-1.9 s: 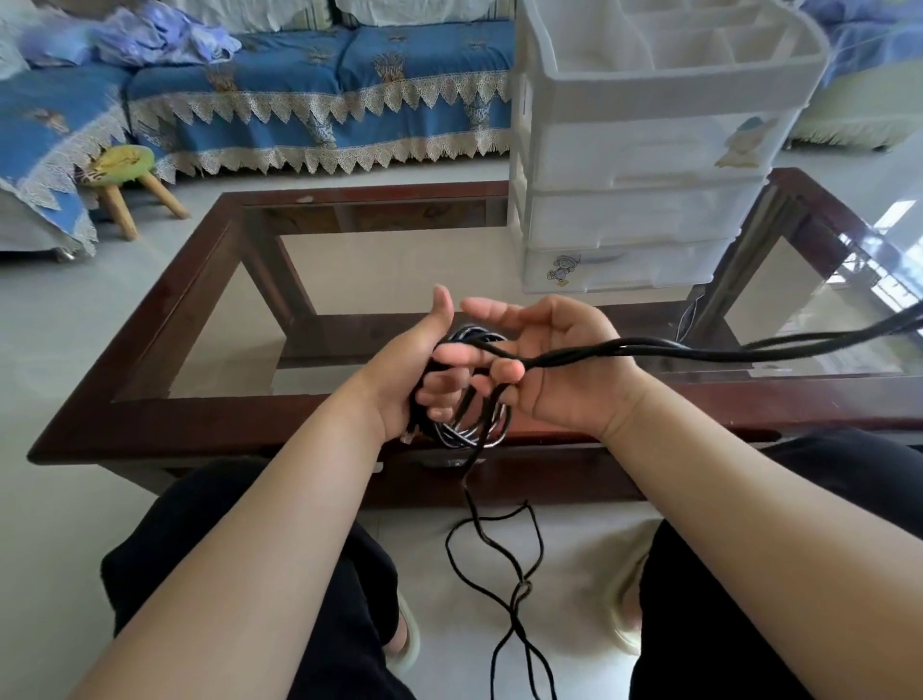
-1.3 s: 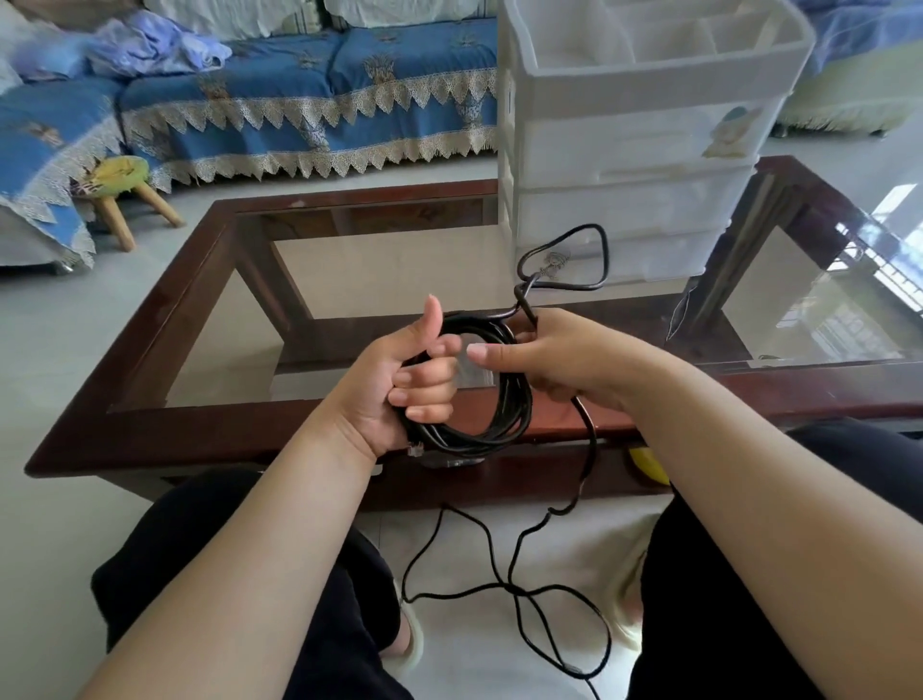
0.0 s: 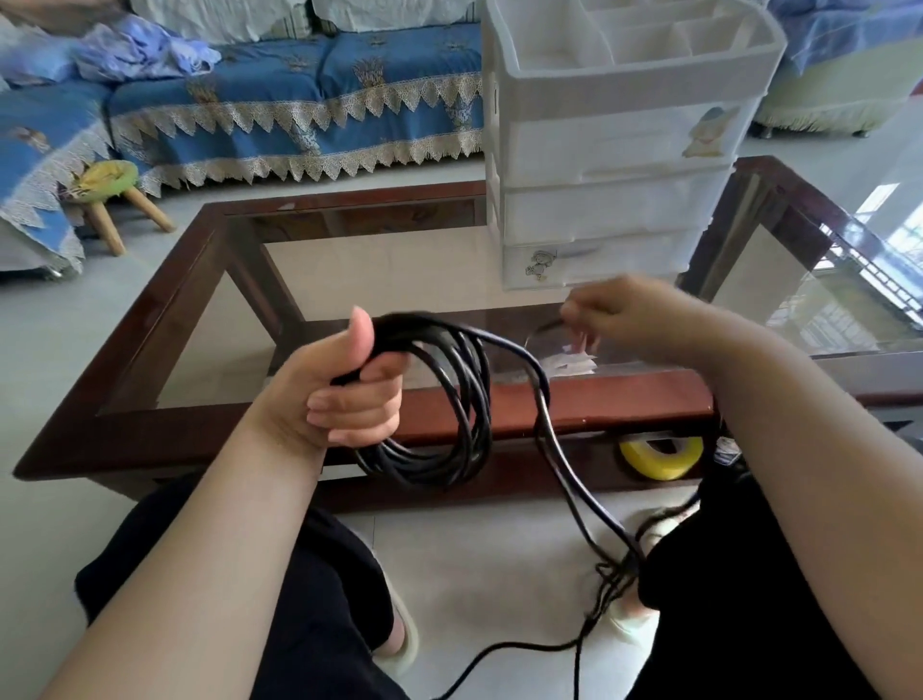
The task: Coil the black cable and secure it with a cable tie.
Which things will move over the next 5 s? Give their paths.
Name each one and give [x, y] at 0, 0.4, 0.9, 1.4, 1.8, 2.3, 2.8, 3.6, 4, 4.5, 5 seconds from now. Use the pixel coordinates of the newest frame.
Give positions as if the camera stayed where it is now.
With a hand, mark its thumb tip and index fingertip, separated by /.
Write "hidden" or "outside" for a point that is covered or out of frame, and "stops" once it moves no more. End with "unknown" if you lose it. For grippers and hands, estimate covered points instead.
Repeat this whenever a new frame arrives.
black cable: [440, 397] [429, 356] [446, 368] [347, 331] [432, 388] [410, 365] [336, 314] [339, 306] [347, 307] [382, 299] [468, 361]
left hand: [397, 324]/[396, 383] [374, 276]/[383, 328] [403, 290]/[410, 342] [270, 282]/[296, 321] [417, 309]/[399, 360] [374, 285]/[374, 341] [256, 273]/[278, 309] [242, 267]/[285, 307] [267, 260]/[315, 302] [354, 266]/[378, 306] [466, 314]/[449, 373]
right hand: [565, 305]/[572, 333] [494, 412]/[486, 348] [557, 261]/[527, 274] [532, 387]/[580, 435] [600, 340]/[572, 294] [494, 359]/[513, 361] [576, 333]/[552, 315] [530, 444]/[499, 424] [456, 446]/[490, 452] [421, 446]/[481, 473] [427, 442]/[488, 468]

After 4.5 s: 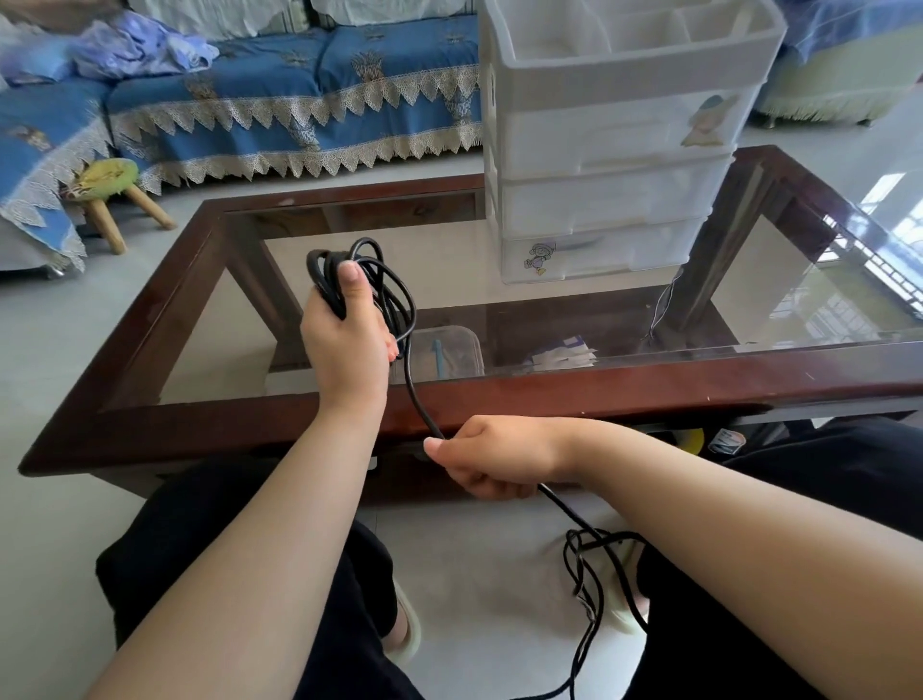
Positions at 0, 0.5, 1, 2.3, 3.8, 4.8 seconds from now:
black cable: [378, 292] [464, 352] [482, 402] [480, 405] [454, 341] [375, 323]
left hand: [349, 259]/[374, 299] [462, 306]/[446, 365] [442, 299]/[462, 368] [454, 321]/[454, 384] [414, 276]/[392, 325] [327, 266]/[358, 302]
right hand: [419, 438]/[478, 464] [424, 433]/[484, 459] [442, 333]/[481, 335] [473, 324]/[500, 349] [500, 346]/[527, 358] [477, 428]/[471, 421]

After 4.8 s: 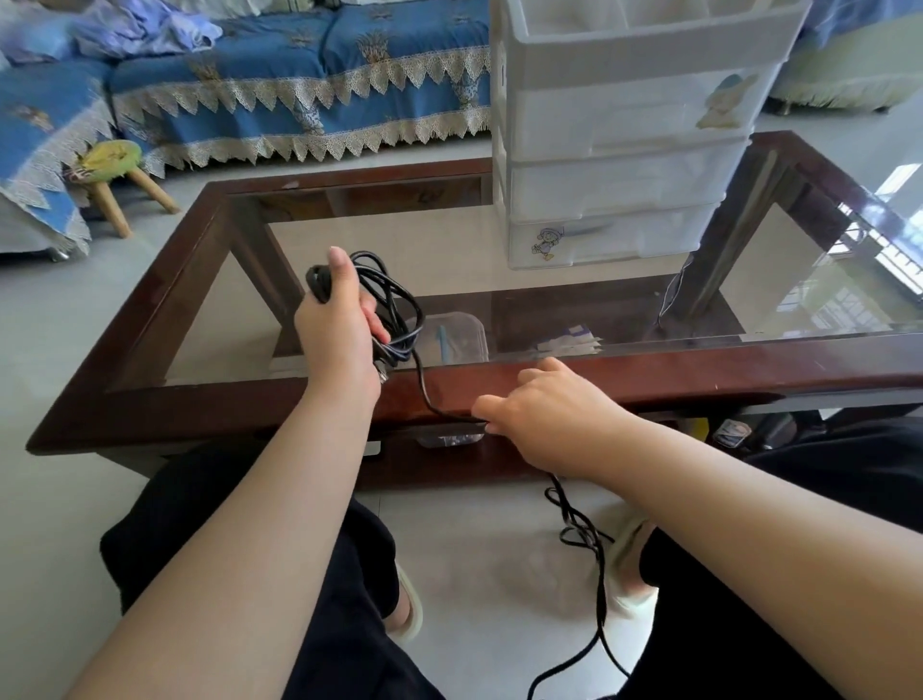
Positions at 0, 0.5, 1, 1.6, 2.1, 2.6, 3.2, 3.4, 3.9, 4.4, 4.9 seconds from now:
black cable: [382, 306] [442, 326] [473, 388] [469, 398] [465, 370] [432, 328] [436, 299] [370, 284] [330, 273] [409, 293] [462, 385]
left hand: [335, 247]/[366, 284] [440, 276]/[443, 334] [463, 294]/[493, 375] [505, 412]/[477, 402] [467, 374]/[450, 375] [417, 295]/[379, 326] [359, 247]/[375, 300] [278, 241]/[310, 295] [253, 232]/[307, 272] [391, 258]/[417, 319] [439, 271]/[458, 363]
right hand: [484, 413]/[478, 407] [454, 396]/[460, 392] [456, 366]/[483, 344] [484, 380]/[475, 338] [540, 302]/[534, 315] [538, 288]/[529, 322] [492, 361]/[483, 391] [461, 412]/[473, 406] [469, 388]/[487, 408] [412, 376]/[444, 385] [435, 326]/[483, 329]

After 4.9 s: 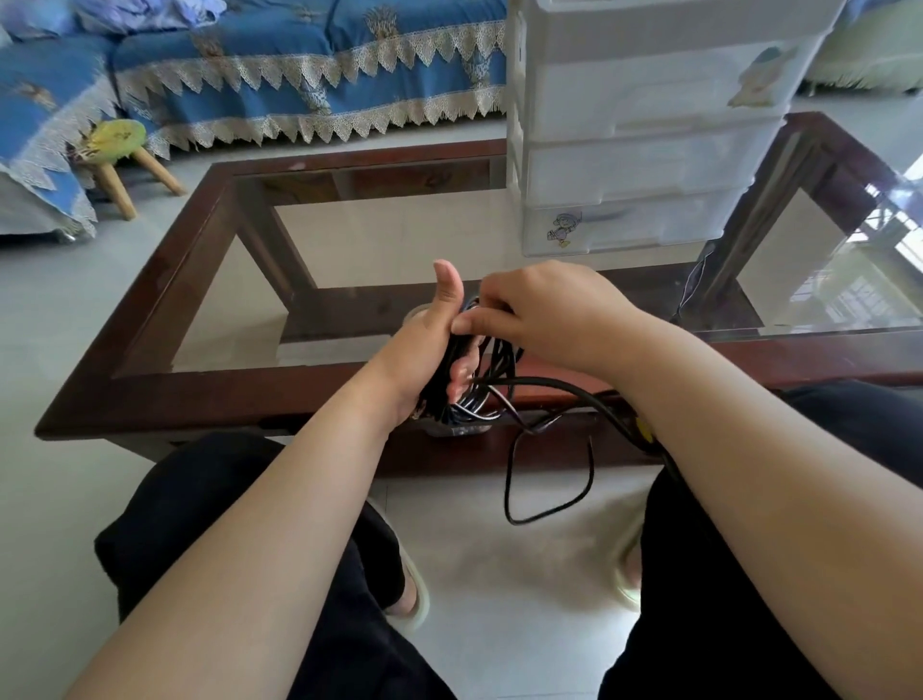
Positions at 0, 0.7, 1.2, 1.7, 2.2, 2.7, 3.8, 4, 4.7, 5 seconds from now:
black cable: [476, 378] [475, 387] [493, 357] [490, 346] [384, 273] [442, 305] [481, 309] [472, 302] [382, 265] [384, 268]
left hand: [453, 258]/[471, 355] [474, 292]/[464, 382] [462, 269]/[463, 352] [446, 266]/[446, 335] [295, 211]/[322, 268] [422, 242]/[404, 301] [425, 242]/[430, 301] [403, 238]/[418, 293] [351, 229]/[380, 265] [353, 231]/[384, 267]
right hand: [448, 317]/[498, 319] [481, 313]/[528, 339] [509, 264]/[535, 297] [515, 256]/[527, 302] [520, 291]/[492, 285] [553, 266]/[538, 292] [536, 311]/[531, 341] [517, 337]/[504, 345] [521, 389]/[512, 307] [527, 389]/[507, 374]

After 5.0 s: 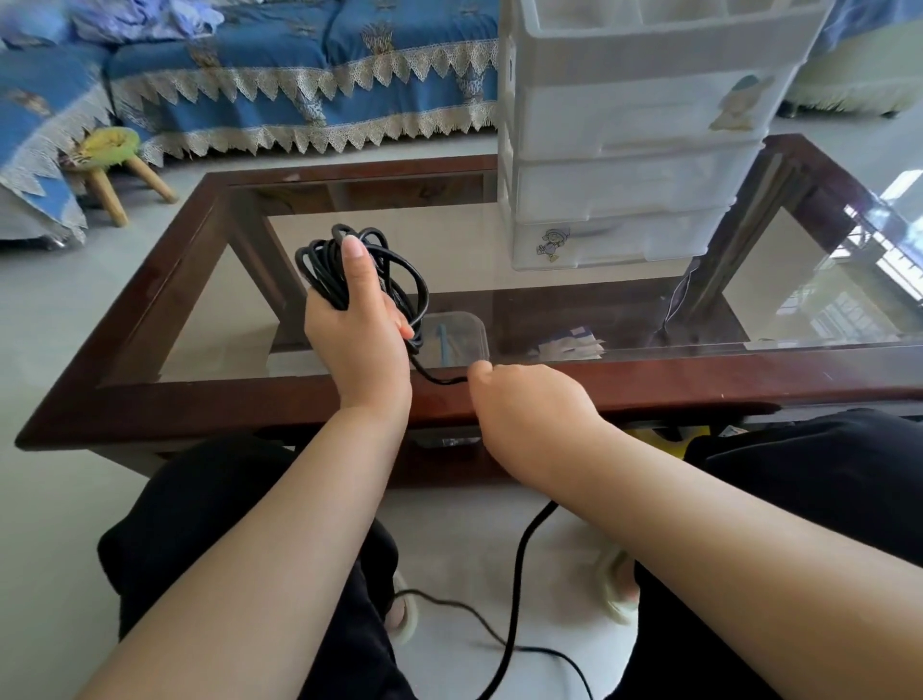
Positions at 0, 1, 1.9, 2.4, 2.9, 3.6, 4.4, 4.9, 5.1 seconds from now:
black cable: [375, 281] [507, 409] [519, 366] [511, 358] [380, 294] [406, 314] [490, 408] [490, 409] [501, 410]
left hand: [344, 245]/[374, 281] [475, 289]/[491, 381] [486, 297]/[489, 340] [436, 255]/[474, 334] [290, 253]/[331, 285] [368, 246]/[403, 307] [484, 299]/[487, 381] [464, 296]/[481, 378] [513, 346]/[481, 381]
right hand: [514, 401]/[496, 386] [453, 334]/[522, 340] [538, 255]/[531, 290] [551, 269]/[507, 315] [525, 369]/[525, 368] [451, 401]/[442, 391] [477, 334]/[501, 320] [464, 325]/[501, 326] [471, 322]/[507, 327]

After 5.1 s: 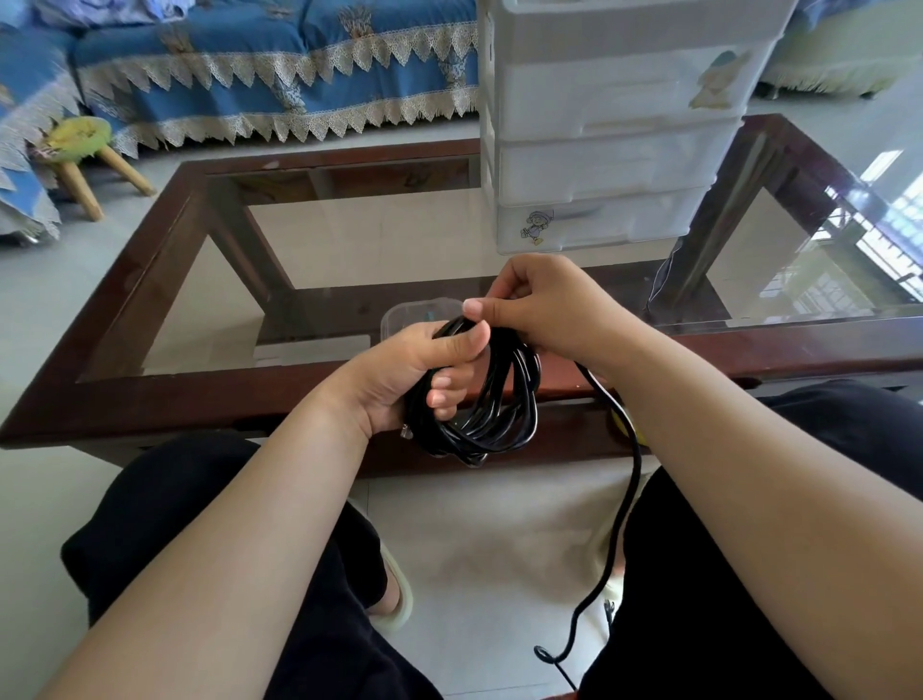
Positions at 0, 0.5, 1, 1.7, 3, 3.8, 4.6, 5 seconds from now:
black cable: [486, 390] [500, 376] [502, 363] [385, 289] [413, 374] [479, 403] [500, 383] [474, 325]
left hand: [495, 324]/[465, 362] [500, 326]/[472, 360] [449, 266]/[474, 339] [283, 246]/[323, 280] [470, 277]/[453, 335] [455, 286]/[470, 365] [497, 324]/[488, 353] [426, 257]/[434, 302]
right hand: [454, 303]/[490, 308] [499, 293]/[511, 301] [535, 284]/[545, 311] [488, 336]/[493, 343] [405, 388]/[426, 345] [449, 317]/[485, 311] [489, 290]/[529, 298] [553, 251]/[563, 282]

